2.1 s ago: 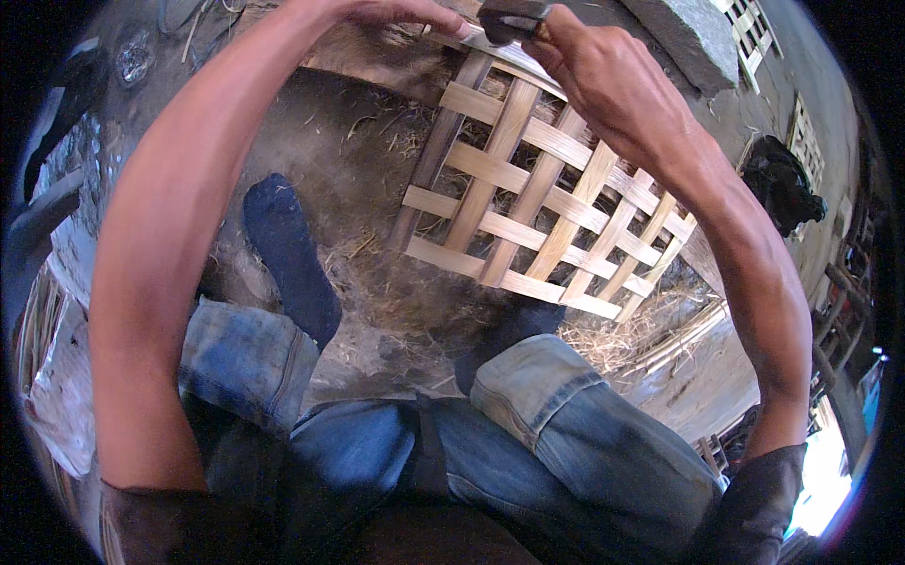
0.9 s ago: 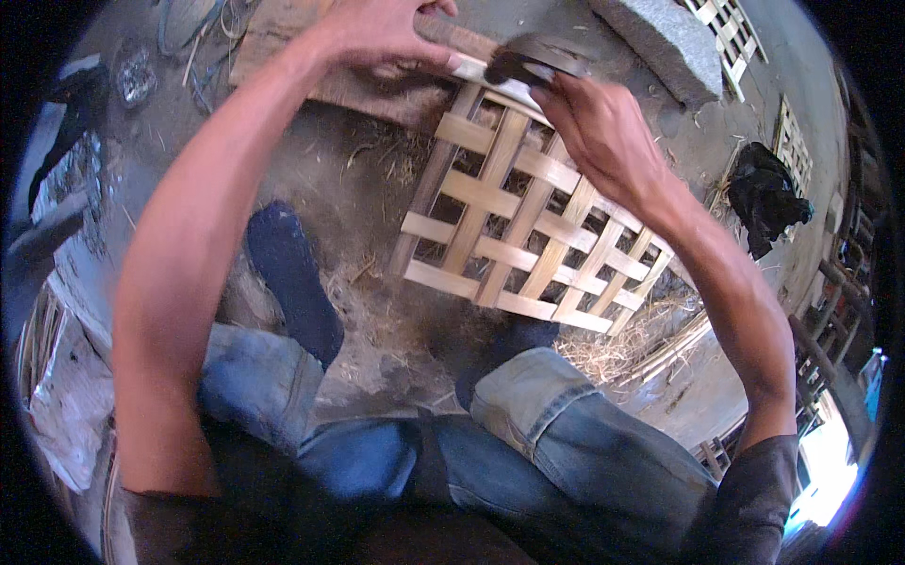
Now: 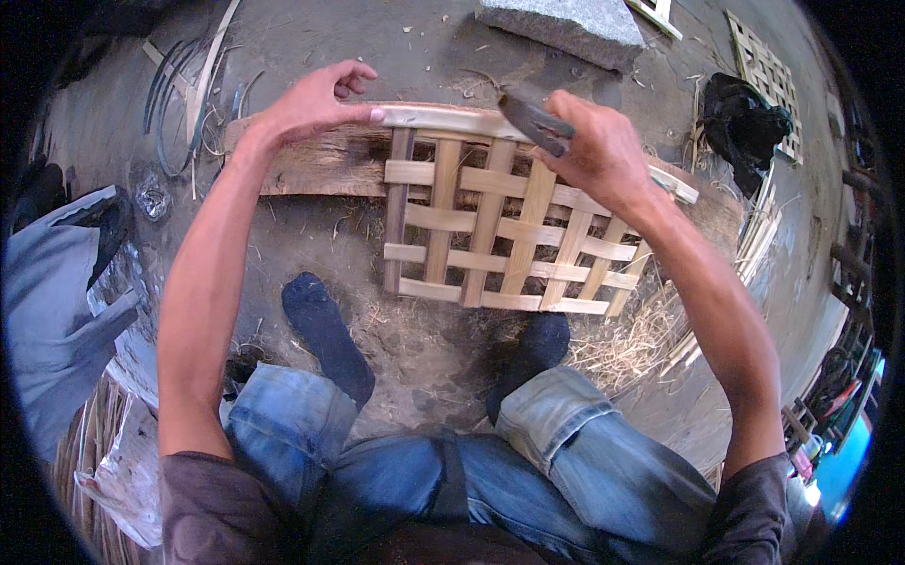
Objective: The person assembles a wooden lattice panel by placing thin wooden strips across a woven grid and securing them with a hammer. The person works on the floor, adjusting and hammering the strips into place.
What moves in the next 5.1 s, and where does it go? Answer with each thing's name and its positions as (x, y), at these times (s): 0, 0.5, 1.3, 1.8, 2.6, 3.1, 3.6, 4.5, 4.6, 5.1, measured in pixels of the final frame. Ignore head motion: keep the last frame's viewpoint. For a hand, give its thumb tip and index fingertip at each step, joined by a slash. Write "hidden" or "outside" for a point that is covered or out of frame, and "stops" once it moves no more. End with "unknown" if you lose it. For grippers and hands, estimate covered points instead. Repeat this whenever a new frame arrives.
claw hammer with orange and teal handle: (552, 133) (577, 118) (466, 106) (450, 88) (456, 94) (463, 91) (463, 97) (544, 110) (531, 110) (468, 85)
left hand: (379, 119)/(368, 77) (406, 115)/(394, 87) (412, 118)/(386, 104) (402, 112)/(388, 94) (420, 112)/(393, 101) (426, 115)/(393, 98) (426, 114)/(392, 99) (437, 115)/(424, 93) (433, 115)/(425, 92) (428, 112)/(418, 88)
right hand: (547, 151)/(555, 119) (559, 130)/(568, 108) (469, 125)/(488, 116) (472, 117)/(484, 110) (474, 107)/(488, 101) (468, 112)/(472, 98) (485, 107)/(483, 95) (522, 127)/(534, 114) (513, 126)/(527, 114) (471, 108)/(478, 93)

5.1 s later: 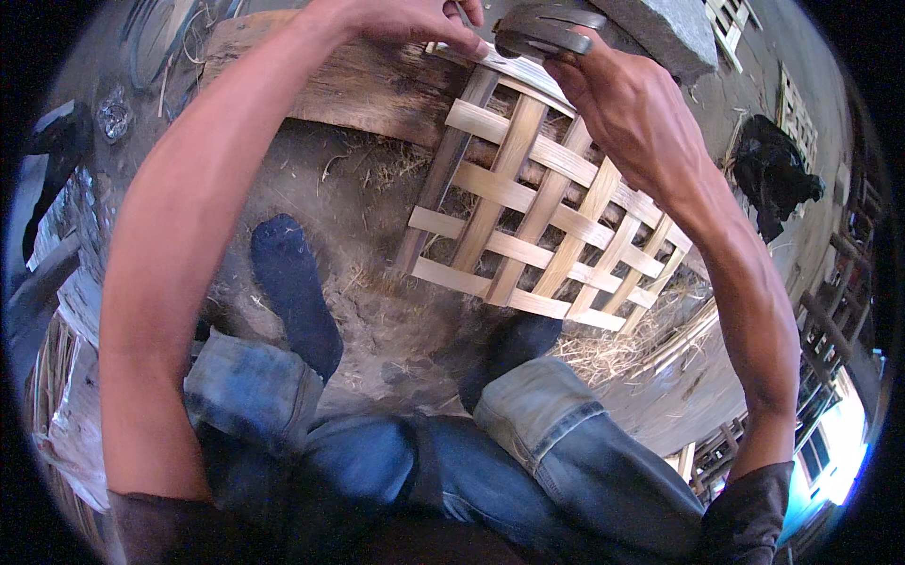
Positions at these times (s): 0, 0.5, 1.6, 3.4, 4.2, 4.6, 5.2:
woven bamboo lattice panel with one edge rail: (549, 201) (549, 201) (549, 201) (635, 278) (622, 288) (592, 280) (572, 234)
claw hammer with orange and teal handle: (554, 40) (553, 37) (648, 132) (722, 353) (739, 339) (725, 338) (643, 349)
left hand: (476, 54)/(464, 25) (480, 57)/(463, 22) (458, 51)/(458, 22) (568, 161)/(558, 142) (590, 184)/(563, 160) (583, 168)/(567, 154) (513, 138)/(511, 123)
right hand: (553, 66)/(558, 52) (560, 65)/(565, 59) (653, 151)/(658, 142) (715, 321)/(718, 316) (736, 308)/(743, 307) (717, 317)/(720, 313) (653, 328)/(653, 333)

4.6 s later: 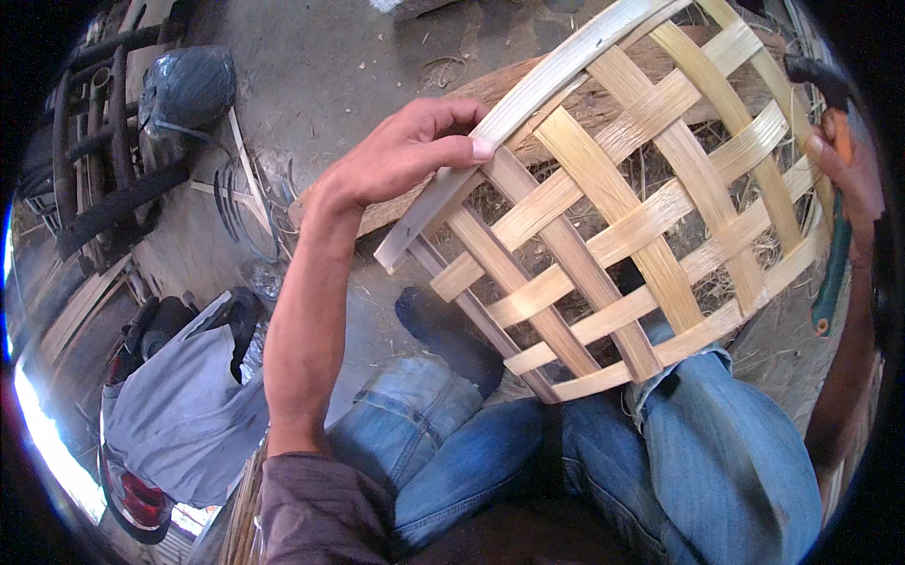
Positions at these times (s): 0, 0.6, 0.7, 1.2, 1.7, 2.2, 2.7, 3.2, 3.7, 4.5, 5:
woven bamboo lattice panel with one edge rail: (622, 209) (660, 163) (664, 165) (662, 164) (671, 163) (661, 163) stops
claw hammer with orange and teal handle: (840, 172) (793, 243) (796, 251) (789, 251) (801, 256) (578, 35) (517, 51) (509, 47) (676, 65) (680, 59) (790, 84)
left hand: (491, 146)/(504, 133) (477, 151)/(473, 140) (507, 174)/(502, 167) (505, 158)/(494, 149) (524, 75)/(513, 66) (515, 76)/(504, 71) (516, 78)/(502, 70) (516, 78)/(499, 66) (512, 71)/(498, 53) (607, 77)/(565, 28) (594, 71)/(556, 6)
right hand: (814, 151)/(818, 144) (786, 210)/(791, 215) (784, 217)/(789, 221) (777, 215)/(783, 221) (816, 220)/(811, 229) (626, 84)/(640, 81) (586, 91)/(607, 82) (577, 81)/(606, 77) (696, 105)/(705, 102) (683, 105)/(694, 88) (792, 99)/(794, 96)

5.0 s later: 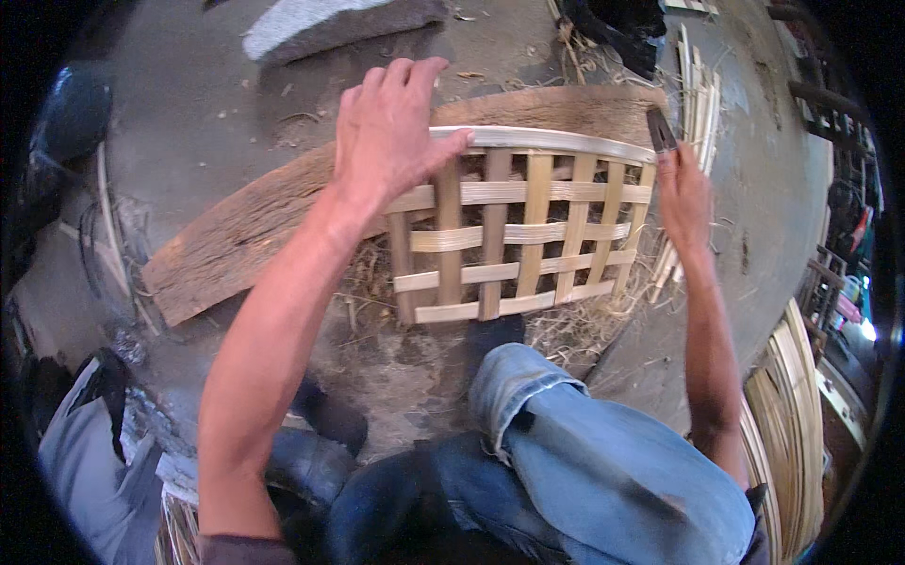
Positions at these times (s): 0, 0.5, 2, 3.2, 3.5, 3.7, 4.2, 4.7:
woven bamboo lattice panel with one edge rail: (520, 223) (520, 223) outside (392, 120) (396, 120) (397, 117) (394, 114) (366, 161)
claw hammer with orange and teal handle: (667, 153) (655, 180) stops
left hand: (458, 133)/(434, 64) (366, 226)/(359, 199) (150, 121)/(163, 114) (246, 157)/(250, 173) (239, 156)/(244, 165) (229, 139)/(238, 140) (230, 118)/(245, 120) (179, 119)/(200, 129)
right hand: (662, 151)/(664, 146) (653, 221)/(660, 210) (686, 90)/(673, 86) (608, 102)/(611, 100) (580, 113)/(582, 105) (574, 115)/(587, 110) (571, 105)/(564, 83) (609, 136)/(590, 162)

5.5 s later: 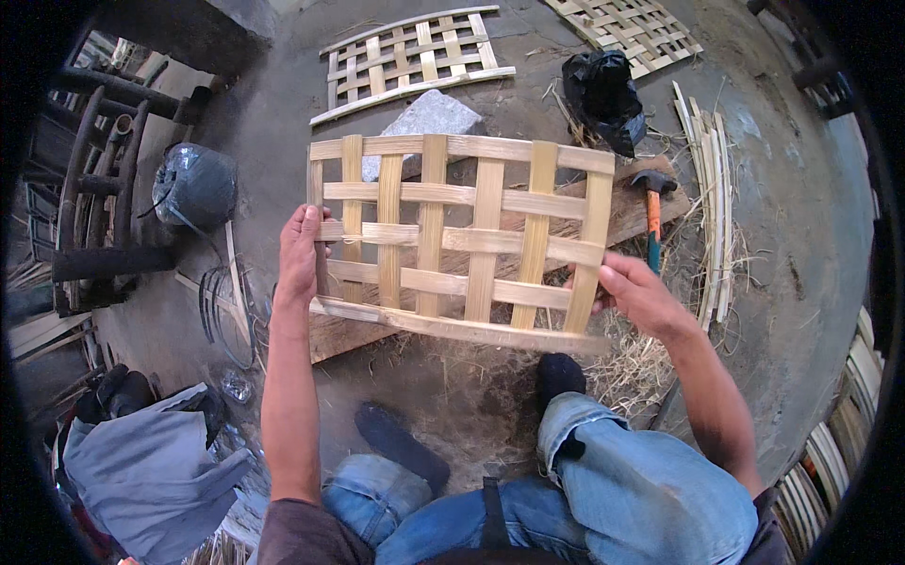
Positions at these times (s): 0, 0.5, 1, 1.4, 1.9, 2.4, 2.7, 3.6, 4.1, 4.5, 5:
woven bamboo lattice panel with one edge rail: (455, 237) (466, 199) (461, 219) (453, 212) stops
thin flat bamboo strip: hidden hidden hidden hidden hidden (705, 230) (705, 229) (793, 171) (778, 132) (506, 239) (468, 233)
left hand: (310, 207)/(325, 214) (301, 231)/(301, 210) (347, 280)/(346, 257) (350, 275)/(350, 258) (309, 268)/(311, 254) (305, 254)/(309, 244) (303, 256)/(308, 245) (292, 242)/(294, 229) (303, 243)/(306, 230) (434, 218)/(438, 193) (447, 217)/(455, 205)
right hand: (590, 272)/(570, 265) (638, 179)/(619, 168) (578, 184)/(570, 161) (564, 180)/(559, 161) (700, 200)/(702, 198) (701, 238)/(706, 237) (701, 238)/(707, 236) (781, 175)/(785, 186) (752, 153)/(752, 151) (544, 302)/(527, 295) (528, 311)/(518, 309)

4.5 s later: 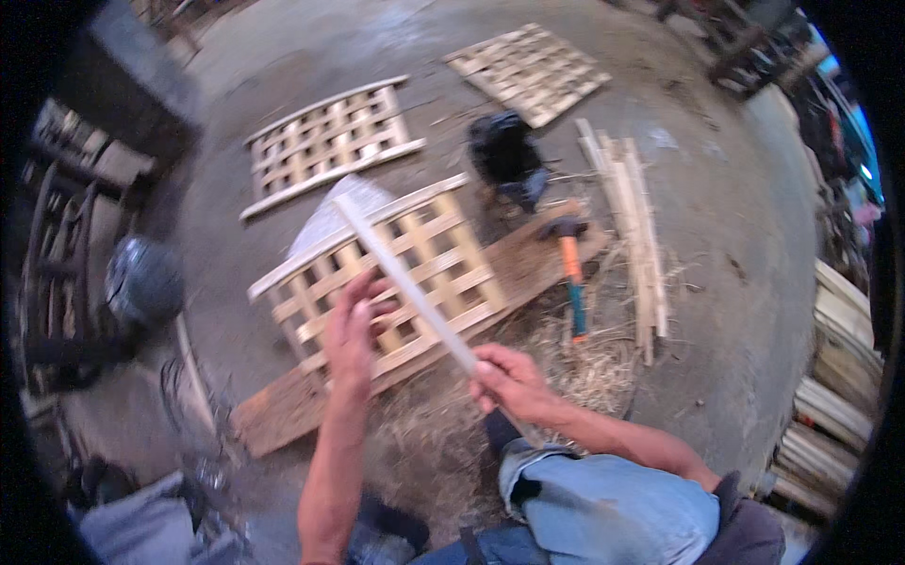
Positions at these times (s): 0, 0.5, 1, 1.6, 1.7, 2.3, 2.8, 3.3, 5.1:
thin flat bamboo strip: (431, 314) (396, 315) (380, 336) (413, 375) (406, 376) (430, 371) (432, 354) (429, 359) (420, 365)
left hand: (363, 305)/(364, 280) (373, 304)/(379, 291) (316, 305)/(314, 291) (294, 387)/(294, 377) (295, 389)/(295, 381) (287, 341)/(288, 331) (276, 335)/(279, 325) (278, 339)/(282, 331) (291, 339)/(293, 331)
right hand: (476, 365)/(461, 361) (463, 375)/(456, 374) (492, 385)/(479, 374) (542, 316)/(538, 317) (537, 313)/(534, 316) (523, 318)/(521, 320) (517, 303)/(516, 306) (519, 290)/(517, 293) (531, 294)/(524, 274)

